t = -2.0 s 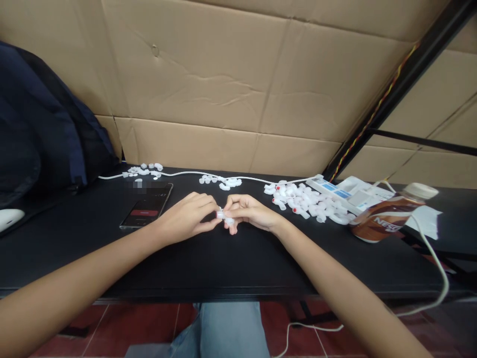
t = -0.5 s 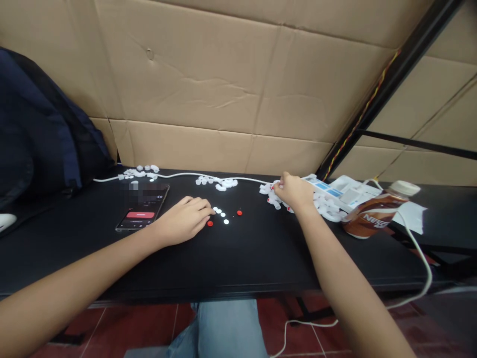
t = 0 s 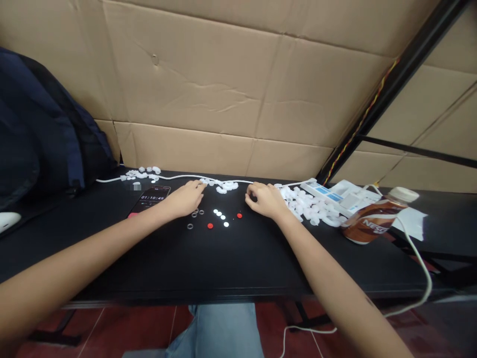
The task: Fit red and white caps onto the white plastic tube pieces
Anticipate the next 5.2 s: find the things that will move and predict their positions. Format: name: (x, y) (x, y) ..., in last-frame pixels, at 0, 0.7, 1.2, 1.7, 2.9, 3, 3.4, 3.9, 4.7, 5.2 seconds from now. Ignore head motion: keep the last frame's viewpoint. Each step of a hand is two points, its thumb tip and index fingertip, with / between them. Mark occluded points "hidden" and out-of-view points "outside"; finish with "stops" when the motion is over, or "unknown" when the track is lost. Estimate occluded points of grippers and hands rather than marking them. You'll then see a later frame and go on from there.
red disc: (210, 226) (210, 226) (210, 226) (210, 226) hidden hidden (210, 228) (217, 229) (224, 236) (224, 236)
small white disc: (226, 225) (226, 225) (226, 225) (226, 225) (209, 230) (207, 236) stops
bunch of white plastic caps: (205, 182) (214, 198) (211, 200) stops
left hand: (203, 194)/(208, 186) (213, 207)/(217, 196) (208, 194)/(206, 194) (222, 233)/(226, 235) (209, 232)/(211, 231) (207, 237)/(210, 237) (209, 231)/(212, 230) (216, 232)/(217, 234) (220, 232)/(223, 233) (201, 214)/(198, 214)

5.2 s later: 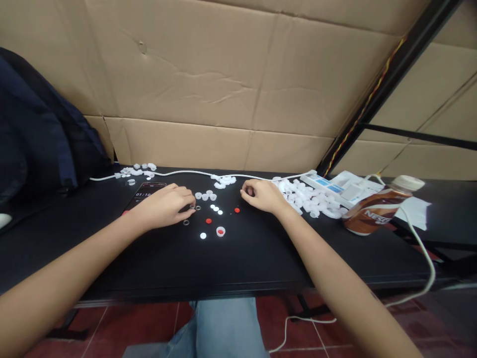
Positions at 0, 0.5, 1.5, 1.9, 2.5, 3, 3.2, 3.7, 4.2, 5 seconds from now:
white round plastic cap: (221, 232) (221, 232) (221, 232) (221, 231) (218, 224) (219, 227) (218, 221) (223, 239) stops
clear plastic ring: hidden (193, 212) (218, 230) (221, 231) (218, 232) (215, 232) (215, 232) (215, 232) (218, 232) hidden
left hand: (197, 210)/(194, 210) (194, 206)/(195, 209) (217, 231)/(222, 232) (218, 238)/(226, 230) (214, 227)/(223, 226) (212, 226)/(223, 228) (216, 226)/(224, 222) (218, 242)/(228, 235) (214, 234)/(218, 235) (222, 241)/(227, 243)

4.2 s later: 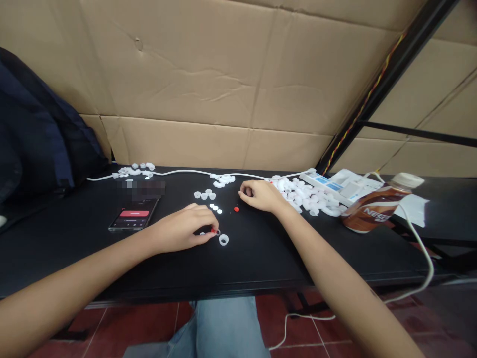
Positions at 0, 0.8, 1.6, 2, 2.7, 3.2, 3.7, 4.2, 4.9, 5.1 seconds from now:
white round plastic cap: (224, 240) (224, 241) (216, 231) stops
red disc: (214, 230) (224, 240) (216, 232) (217, 232) (217, 232) hidden hidden hidden hidden hidden
small white disc: (202, 234) (202, 234) (202, 234) (204, 236) (215, 230) (217, 231) (217, 231) hidden hidden hidden
left hand: (214, 233)/(217, 235) (222, 241)/(227, 243) (211, 235)/(218, 230) (204, 234)/(204, 233) (214, 233)/(222, 232) (210, 231)/(212, 230) (214, 231)/(219, 229) (214, 237)/(220, 235) stops
right hand: (243, 195)/(242, 195) (243, 194)/(242, 195) (243, 195)/(242, 195) (244, 195)/(243, 195) (243, 196)/(242, 196) (243, 195)/(242, 196) (243, 195)/(243, 196) (243, 195)/(242, 195) (228, 191)/(222, 183) (223, 192)/(218, 185)

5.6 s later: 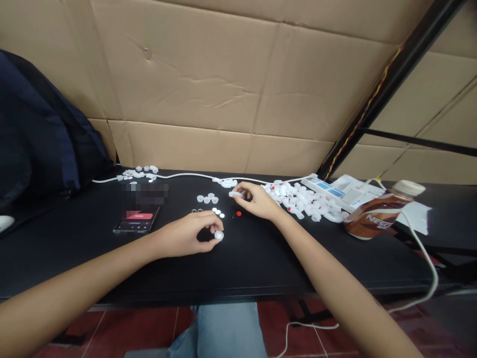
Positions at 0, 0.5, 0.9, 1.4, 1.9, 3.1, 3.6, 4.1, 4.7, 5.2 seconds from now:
white round plastic cap: (218, 236) (211, 214) (211, 213) (212, 213) (213, 214) (216, 208) stops
white hinged plastic piece: (236, 194) (217, 211) (216, 212) (218, 217) stops
left hand: (215, 240)/(223, 234) (211, 219)/(217, 213) (210, 217)/(216, 210) (211, 217)/(218, 211) (212, 217)/(223, 213) (212, 212)/(217, 205) (214, 216)/(219, 213) (211, 205)/(210, 210) (213, 212)/(213, 212) (214, 217)/(214, 207)
right hand: (234, 196)/(233, 195) (219, 213)/(216, 210) (218, 215)/(215, 213) (218, 216)/(217, 218) (220, 212)/(219, 220) (220, 207)/(219, 214) (220, 209)/(219, 216) (220, 210)/(217, 210) (220, 209)/(217, 214) (219, 210)/(217, 215)

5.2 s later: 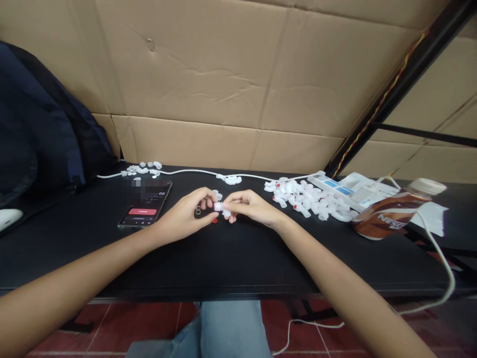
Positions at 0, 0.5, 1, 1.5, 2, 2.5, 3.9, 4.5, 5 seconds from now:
white round plastic cap: (218, 207) (219, 208) (222, 212) (238, 192) hidden hidden hidden hidden hidden
red disc: (215, 221) (215, 221) (215, 221) (215, 221) (215, 221) (215, 221) hidden (224, 226) (224, 227)
white hinged plastic piece: (224, 211) (225, 213) (228, 216) (242, 194) hidden hidden hidden hidden hidden
left hand: (218, 214)/(218, 204) (218, 212)/(219, 210) (219, 217)/(222, 213) (215, 218)/(215, 213) (215, 220)/(213, 222) (213, 216)/(213, 212) (215, 224)/(216, 226) (222, 229)/(229, 228) (211, 217)/(222, 206)
right hand: (224, 207)/(221, 212) (224, 207)/(222, 215) (229, 210)/(226, 220) (239, 195)/(245, 198) (289, 179)/(298, 181) (288, 178)/(296, 181) (254, 189)/(257, 191) stops

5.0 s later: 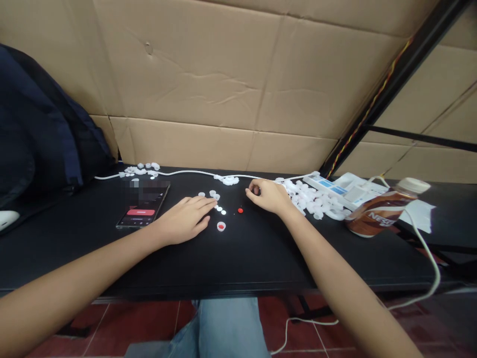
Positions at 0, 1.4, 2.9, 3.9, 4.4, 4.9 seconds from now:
white round plastic cap: (221, 226) (221, 226) (220, 227) (211, 212) stops
small white disc: (216, 207) (221, 226) (220, 227) hidden hidden hidden
white hinged plastic piece: hidden (228, 181) (228, 181) (219, 205) (216, 210) (219, 214)
left hand: (209, 217)/(220, 206) (206, 213)/(208, 214) (220, 231)/(231, 226) (213, 216)/(215, 212) stops
right hand: (249, 190)/(252, 193) (247, 192)/(250, 194) (236, 190)/(231, 181) (221, 206)/(218, 205) (219, 214)/(217, 212) (220, 213)/(220, 216)

